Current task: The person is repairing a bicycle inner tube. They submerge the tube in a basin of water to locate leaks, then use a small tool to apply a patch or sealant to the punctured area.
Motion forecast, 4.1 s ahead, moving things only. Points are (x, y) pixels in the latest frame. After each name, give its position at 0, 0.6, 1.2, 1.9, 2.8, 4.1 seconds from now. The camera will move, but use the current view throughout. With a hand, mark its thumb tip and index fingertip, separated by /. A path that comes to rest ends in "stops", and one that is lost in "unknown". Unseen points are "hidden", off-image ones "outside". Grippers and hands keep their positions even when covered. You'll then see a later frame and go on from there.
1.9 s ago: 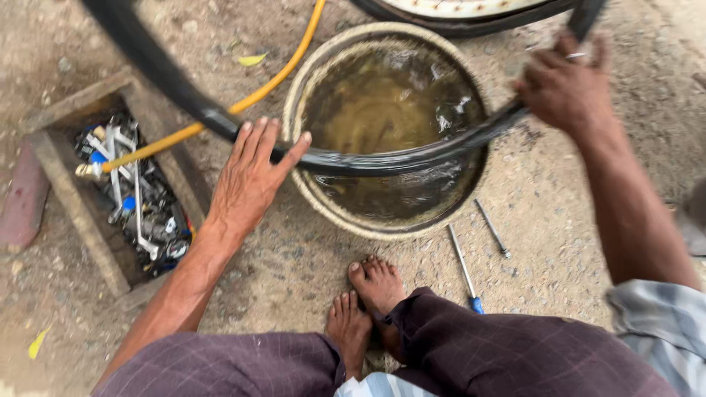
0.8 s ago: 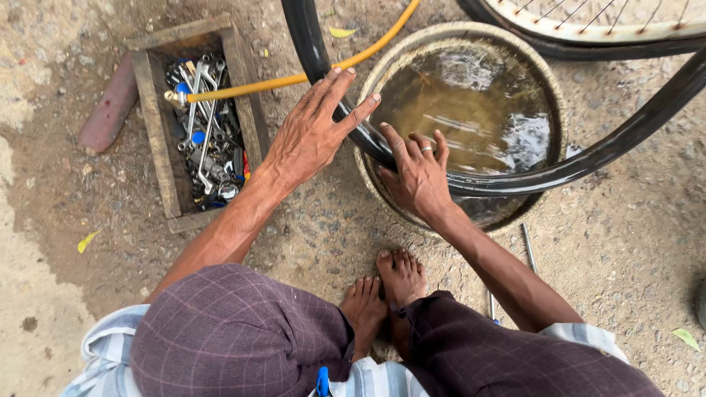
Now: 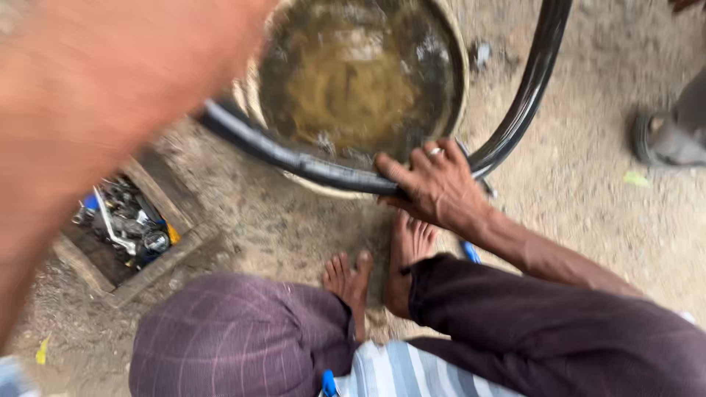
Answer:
black bicycle inner tube: (342, 176) (427, 161) (429, 85) (439, 90) (436, 17) (385, 62)
thin yellow stick: hidden hidden (331, 76) hidden outside hidden
left hand: (254, 44)/(279, 0) outside (294, 69)/(317, 35) (313, 76)/(315, 55) outside/(270, 19) (305, 66)/(314, 61)
right hand: (389, 206)/(383, 168) (529, 161)/(565, 137) (558, 121)/(557, 95) (570, 117)/(568, 101) (567, 123)/(552, 106) (470, 131)/(483, 93)

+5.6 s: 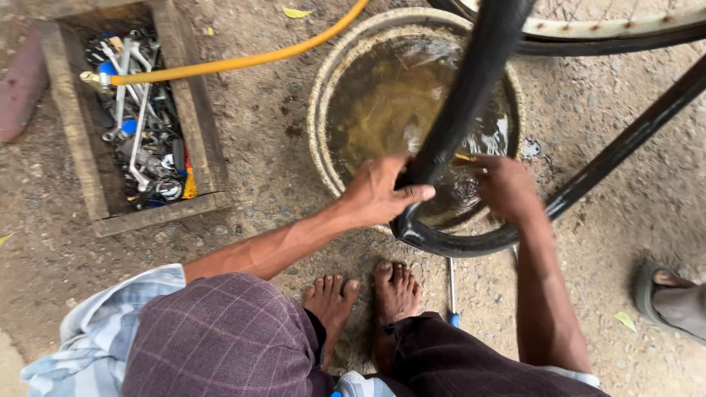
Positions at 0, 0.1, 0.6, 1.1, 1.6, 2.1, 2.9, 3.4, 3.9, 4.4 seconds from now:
black bicycle inner tube: (430, 160) (438, 151) (436, 146) (439, 154) (437, 153) (436, 154) (376, 147) (354, 138) (352, 120) (335, 115)
thin yellow stick: (464, 158) hidden hidden hidden hidden hidden (423, 193) (406, 196) (412, 194) (395, 193)
left hand: (428, 196)/(419, 181) (432, 195)/(415, 180) (435, 188)/(421, 170) (435, 217)/(435, 185) (414, 161)/(442, 184) (414, 165)/(433, 183) (401, 164)/(431, 182) (382, 166)/(417, 185) (396, 161)/(429, 177) (381, 166)/(411, 180)
right hand: (486, 185)/(471, 168) (513, 165)/(497, 159) (492, 122)/(478, 112) (448, 86)/(462, 92) (442, 94)/(459, 102) (438, 93)/(456, 90) (501, 203)/(495, 202) (470, 201)/(465, 205) (482, 200)/(474, 183) (474, 199)/(467, 183)

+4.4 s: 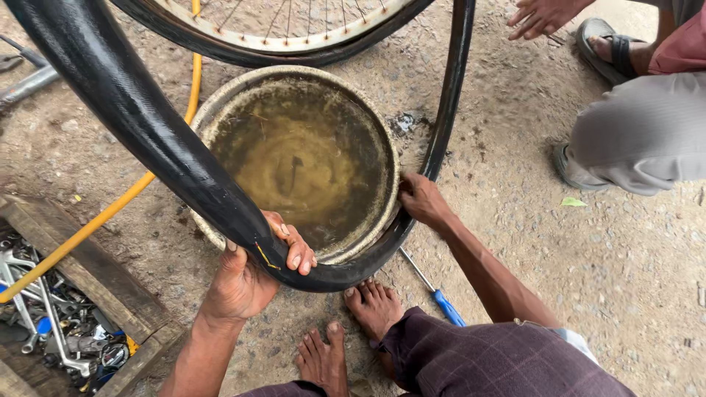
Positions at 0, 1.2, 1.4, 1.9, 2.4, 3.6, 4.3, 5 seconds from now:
black bicycle inner tube: (226, 204) (243, 208) (258, 199) (273, 203) (272, 203) (324, 172) (292, 170) (226, 159)
thin yellow stick: (266, 257) (278, 258) (293, 252) (306, 261) (301, 256) (348, 256) (365, 277) (264, 231)
left hand: (233, 245)/(281, 236) (244, 247)/(292, 236) (261, 243)/(305, 236) (268, 243)/(311, 242) (268, 238)/(313, 236) (284, 241)/(305, 217) (245, 269)/(234, 192) (183, 202)/(217, 166)
right hand: (409, 196)/(398, 185) (410, 181)/(407, 183) (414, 177)/(409, 176) (415, 172)/(415, 177) (409, 185)/(411, 196) (349, 297)/(347, 280) (350, 308)/(341, 285) (350, 299)/(345, 273)

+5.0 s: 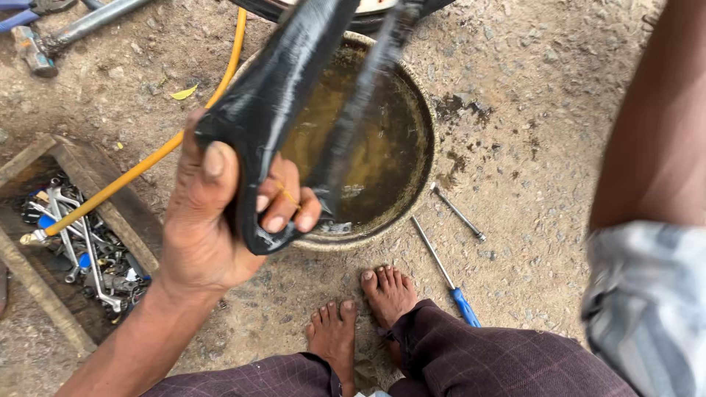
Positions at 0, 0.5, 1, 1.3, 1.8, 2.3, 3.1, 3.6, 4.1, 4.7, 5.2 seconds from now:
black bicycle inner tube: (254, 116) (180, 112) (59, 85) (117, 193) (150, 201) (214, 127) (335, 113) (338, 117) (335, 121) (310, 124) (306, 126)
thin yellow stick: (285, 193) (197, 208) (53, 204) (35, 209) (12, 217) (243, 191) (359, 144) (365, 145) (371, 146) (351, 150) (341, 157)
left hand: (209, 155)/(245, 123) (131, 166)/(130, 136) outside/(62, 183) outside outside (178, 172)/(187, 163) (339, 165)/(330, 156) (351, 193)/(321, 129) (341, 189)/(341, 133) (308, 184)/(315, 133) (299, 194)/(308, 141)
right hand: (375, 287)/(373, 260) (505, 76)/(515, 50) outside (374, 278)/(374, 248) (444, 148)/(456, 128) outside (350, 31)/(374, 17) (352, 25)/(368, 10) (350, 27)/(351, 29) outside (529, 108)/(544, 99)

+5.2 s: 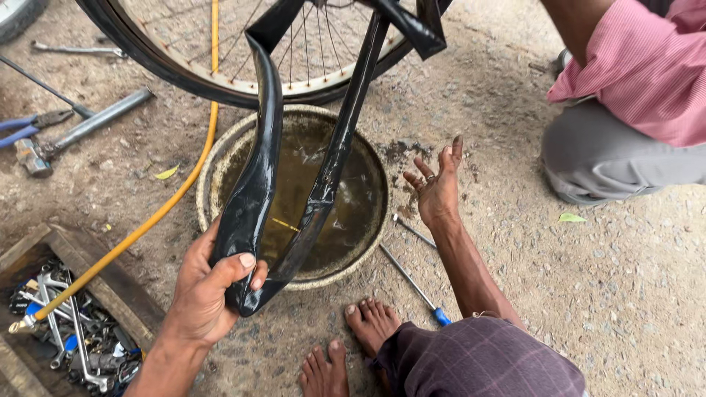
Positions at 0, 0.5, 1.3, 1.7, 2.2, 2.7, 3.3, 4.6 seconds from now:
black bicycle inner tube: (249, 204) (239, 213) (220, 195) (199, 186) (158, 200) (113, 240) (166, 173) (244, 170)
round metal water basin: (293, 196) (293, 196) (293, 196) (293, 196) (300, 197) (318, 193) (383, 235) (536, 364)
thin yellow stick: (285, 224) (278, 228) (260, 214) (248, 197) (227, 213) hidden hidden hidden
left hand: (250, 263)/(254, 215) (240, 265)/(246, 217) (221, 253)/(227, 201) (210, 241)/(207, 174) (166, 254)/(174, 177) (281, 304)/(278, 286) (329, 358)/(333, 338) (324, 346)/(337, 327)
right hand: (452, 150)/(465, 140) (496, 115)/(477, 110) (387, 217)/(414, 191) (360, 247)/(368, 240) (367, 272)/(366, 256) (367, 277)/(371, 265) (401, 323)/(407, 317) (320, 370)/(315, 357)

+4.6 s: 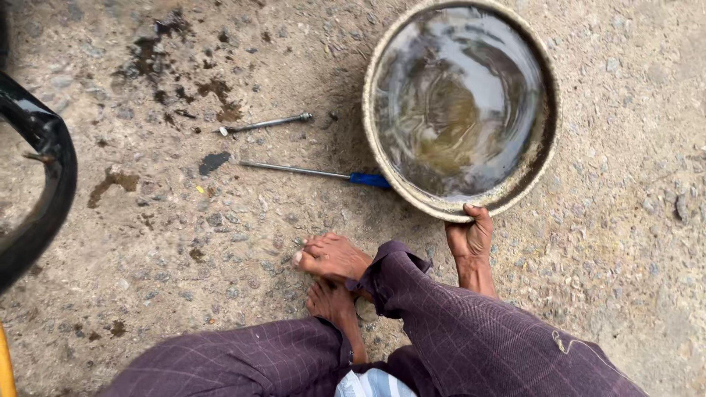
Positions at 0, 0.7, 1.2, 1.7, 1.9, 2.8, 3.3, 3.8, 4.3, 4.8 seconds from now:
black bicycle inner tube: (50, 187) outside outside outside outside outside outside outside outside (51, 248)
round metal water basin: (461, 108) (383, 147) stops
wooden toolbox with tools: outside outside outside outside outside (121, 319) (122, 278) stops
left hand: (308, 244)/(303, 223) outside outside outside outside outside outside outside outside (105, 327)/(53, 275)
right hand: (317, 264)/(302, 261) (302, 152)/(285, 128) (119, 153)/(95, 130) (181, 265)/(160, 265) (134, 365)/(94, 377) (101, 243)/(86, 223) (160, 133)/(190, 87) (173, 139)/(180, 106) (163, 167)/(155, 153) (172, 120)/(163, 102)

